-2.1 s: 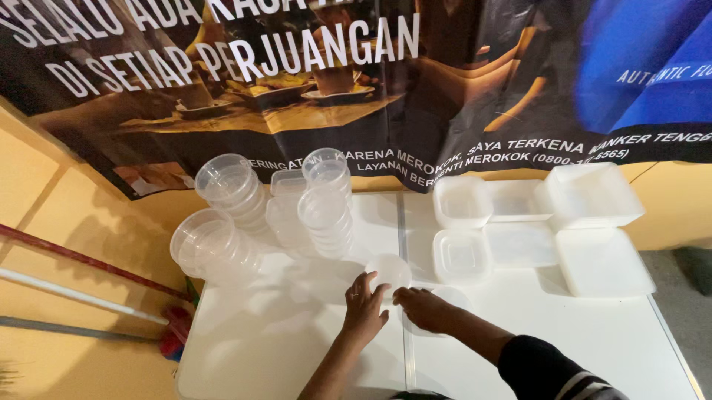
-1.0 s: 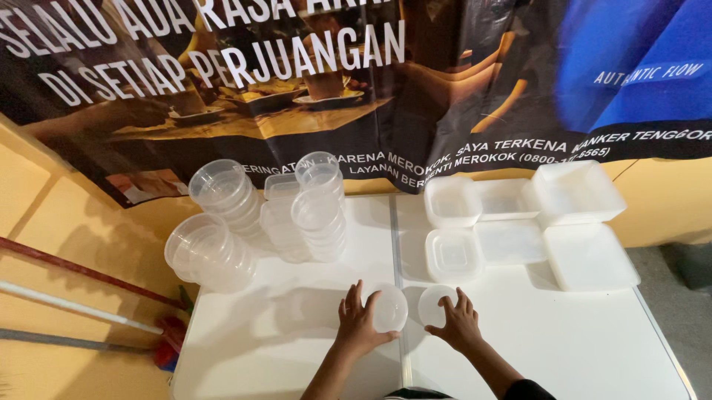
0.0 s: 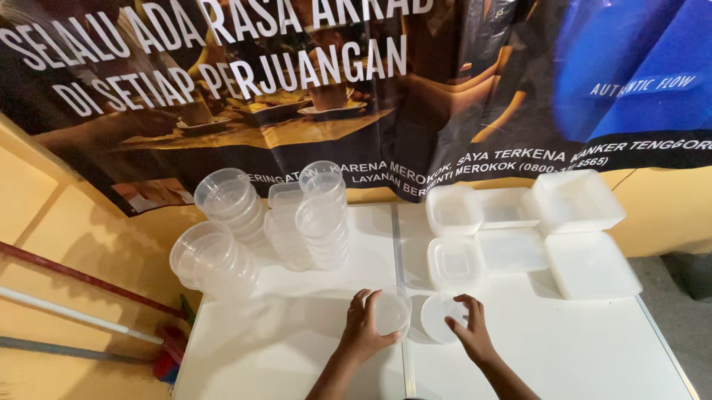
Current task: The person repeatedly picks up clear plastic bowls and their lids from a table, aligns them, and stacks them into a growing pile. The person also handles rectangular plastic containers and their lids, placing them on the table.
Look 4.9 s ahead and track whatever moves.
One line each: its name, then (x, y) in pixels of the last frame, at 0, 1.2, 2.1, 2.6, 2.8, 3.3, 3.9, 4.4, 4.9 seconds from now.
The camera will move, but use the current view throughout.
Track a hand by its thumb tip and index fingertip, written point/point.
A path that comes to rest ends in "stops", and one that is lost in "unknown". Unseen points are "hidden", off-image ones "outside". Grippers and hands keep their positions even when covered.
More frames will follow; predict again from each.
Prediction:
small clear plastic bowl: (388, 312) (397, 312) (393, 300) (426, 312) (430, 311) (430, 307) (416, 303) (421, 297) (384, 250)
round clear plastic lid: (444, 316) (449, 303) (436, 298) (431, 306) (435, 305) (433, 302) (418, 299) (422, 292) (385, 247)
left hand: (397, 334)/(377, 290) (410, 346)/(368, 284) (408, 336)/(370, 273) (432, 346)/(401, 281) (437, 346)/(402, 278) (418, 313)/(404, 275) (398, 302)/(389, 270) (402, 306)/(395, 290) (372, 257)/(370, 257)
right hand: (448, 319)/(457, 298) (460, 306)/(447, 297) (453, 296)/(451, 280) (447, 296)/(444, 281) (447, 294)/(442, 279) (441, 292)/(436, 276) (443, 296)/(432, 283) (446, 288)/(437, 277) (463, 281)/(453, 271)

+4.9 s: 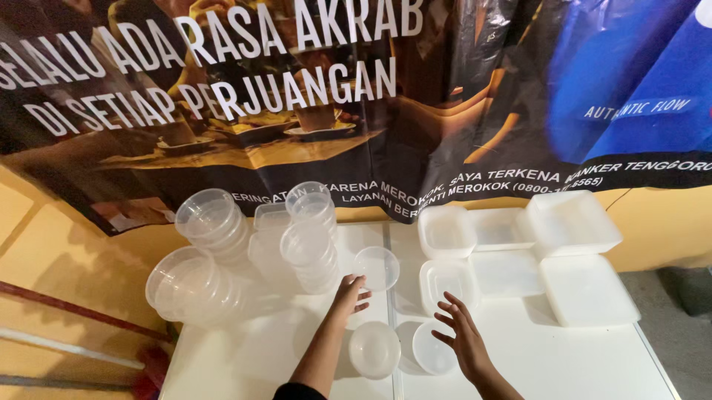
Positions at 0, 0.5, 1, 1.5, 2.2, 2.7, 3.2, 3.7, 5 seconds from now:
small clear plastic bowl: (375, 271) (364, 281) (365, 281) (359, 256) (362, 240) stops
round clear plastic lid: (376, 268) (364, 278) (365, 278) (359, 253) (362, 237) stops
left hand: (364, 278)/(361, 277) (364, 287)/(357, 290) (380, 307)/(374, 287) (374, 282)/(364, 259) (375, 265)/(371, 242) (372, 324)/(370, 312) (357, 332)/(350, 329) (359, 329)/(349, 331) (356, 321)/(392, 325)
right hand: (456, 307)/(446, 294) (456, 314)/(447, 301) (455, 314)/(443, 303) (458, 317)/(448, 305) (458, 319)/(446, 310) (411, 343)/(410, 337) (393, 338)/(398, 332) (397, 331)/(400, 328) (418, 362)/(441, 328)

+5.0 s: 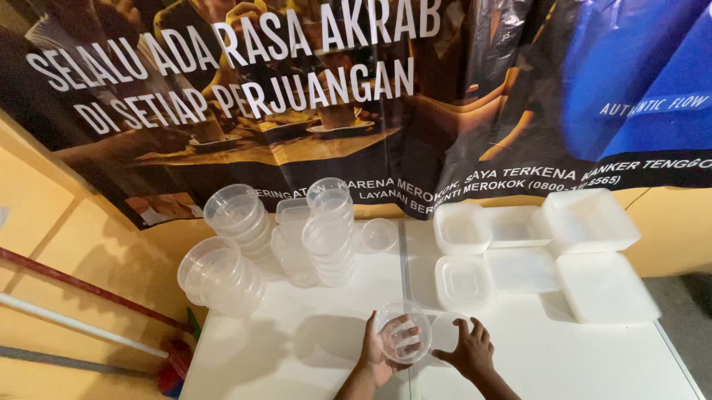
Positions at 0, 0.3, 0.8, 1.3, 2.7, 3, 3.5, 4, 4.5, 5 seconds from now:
small clear plastic bowl: (402, 332) (405, 330) (407, 337) (403, 334) (402, 326) (402, 328) (403, 330) (405, 327) (407, 320) (416, 324)
round clear plastic lid: (451, 334) (451, 334) (451, 334) (459, 302) (450, 334) (450, 334) (451, 330) (452, 331) (466, 297) (428, 315)
left hand: (374, 312)/(409, 317) (377, 310)/(411, 316) (377, 317)/(412, 322) (375, 315)/(409, 320) (372, 308)/(405, 311) (371, 309)/(405, 312) (373, 311)/(405, 314) (375, 308)/(408, 312) (376, 301)/(409, 304) (384, 300)/(419, 303)
right hand: (434, 356)/(458, 323) (440, 354)/(459, 323) (438, 356)/(455, 317) (469, 314)/(466, 296) (434, 355)/(449, 317) (434, 358)/(451, 315) (436, 347)/(455, 313) (450, 338)/(464, 306) (501, 294)/(465, 276) (441, 297)/(440, 288)

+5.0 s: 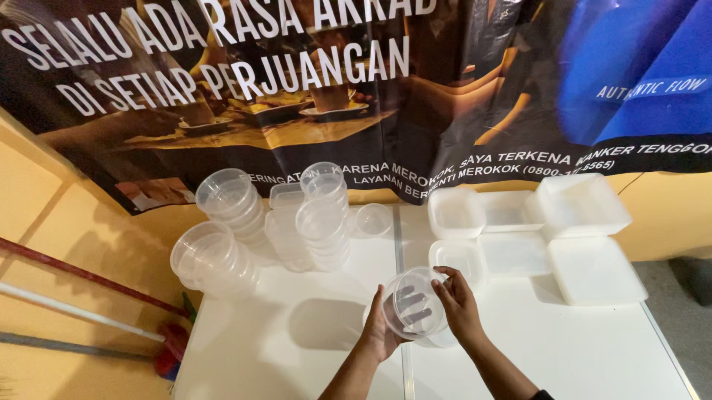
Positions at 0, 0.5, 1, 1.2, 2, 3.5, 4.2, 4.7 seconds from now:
small clear plastic bowl: (409, 308) (407, 308) (411, 298) (405, 296) (417, 316) (400, 296) (389, 250) (371, 221)
round clear plastic lid: (422, 299) (411, 302) (414, 295) (407, 291) (418, 318) (401, 293) (389, 247) (371, 218)
left hand: (378, 284)/(412, 288) (375, 283)/(408, 284) (383, 289)/(396, 280) (373, 286)/(393, 277) (393, 292)/(405, 289) (374, 281)/(388, 276) (371, 258)/(375, 257) (364, 225)/(368, 234)
right hand: (435, 282)/(434, 273) (420, 286)/(422, 274) (429, 280)/(430, 274) (437, 287)/(427, 271) (430, 283)/(412, 279) (430, 291)/(416, 278) (448, 274)/(434, 265) (468, 288)/(454, 282)

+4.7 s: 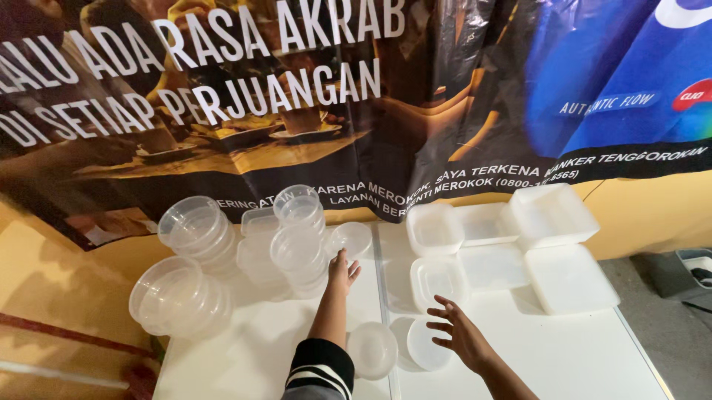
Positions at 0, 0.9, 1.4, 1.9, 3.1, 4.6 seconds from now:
small clear plastic bowl: hidden hidden hidden (371, 345) (383, 324) (390, 327)
left hand: (343, 244)/(348, 254) (347, 237)/(348, 239) (363, 256)/(360, 253) (355, 332)/(345, 326) (351, 309)/(380, 305) (359, 311)/(391, 308)
right hand: (452, 304)/(437, 298) (449, 317)/(435, 312) (439, 326)/(424, 320) (393, 343)/(399, 334) (408, 316)/(407, 317) (417, 366)/(430, 329)

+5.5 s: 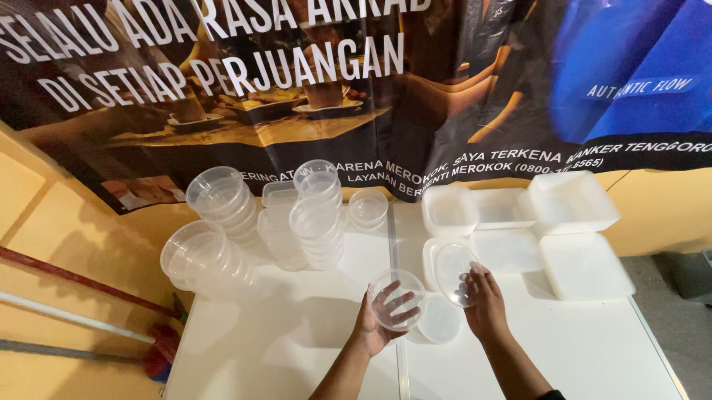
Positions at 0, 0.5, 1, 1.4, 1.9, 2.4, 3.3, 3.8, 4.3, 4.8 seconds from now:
small clear plastic bowl: (397, 300) (408, 300) (404, 297) (407, 289) (407, 299) (404, 283) (406, 289) (402, 278) (404, 266) (366, 210)
round clear plastic lid: (457, 274) (413, 297) (405, 293) (407, 286) (406, 297) (404, 279) (405, 285) (402, 274) (404, 262) (366, 205)
left hand: (369, 283)/(399, 281) (368, 282)/(405, 280) (372, 286)/(395, 276) (379, 289)/(390, 272) (387, 287)/(399, 280) (386, 284)/(387, 267) (379, 278)/(392, 270) (376, 280)/(384, 266) (380, 274)/(388, 267) (357, 216)/(359, 219)
right hand: (475, 267)/(468, 262) (422, 278)/(421, 270) (423, 277)/(419, 265) (426, 280)/(419, 266) (424, 288)/(416, 274) (421, 289)/(423, 268) (431, 286)/(423, 268) (430, 287)/(423, 269) (435, 278)/(433, 260) (455, 286)/(449, 273)

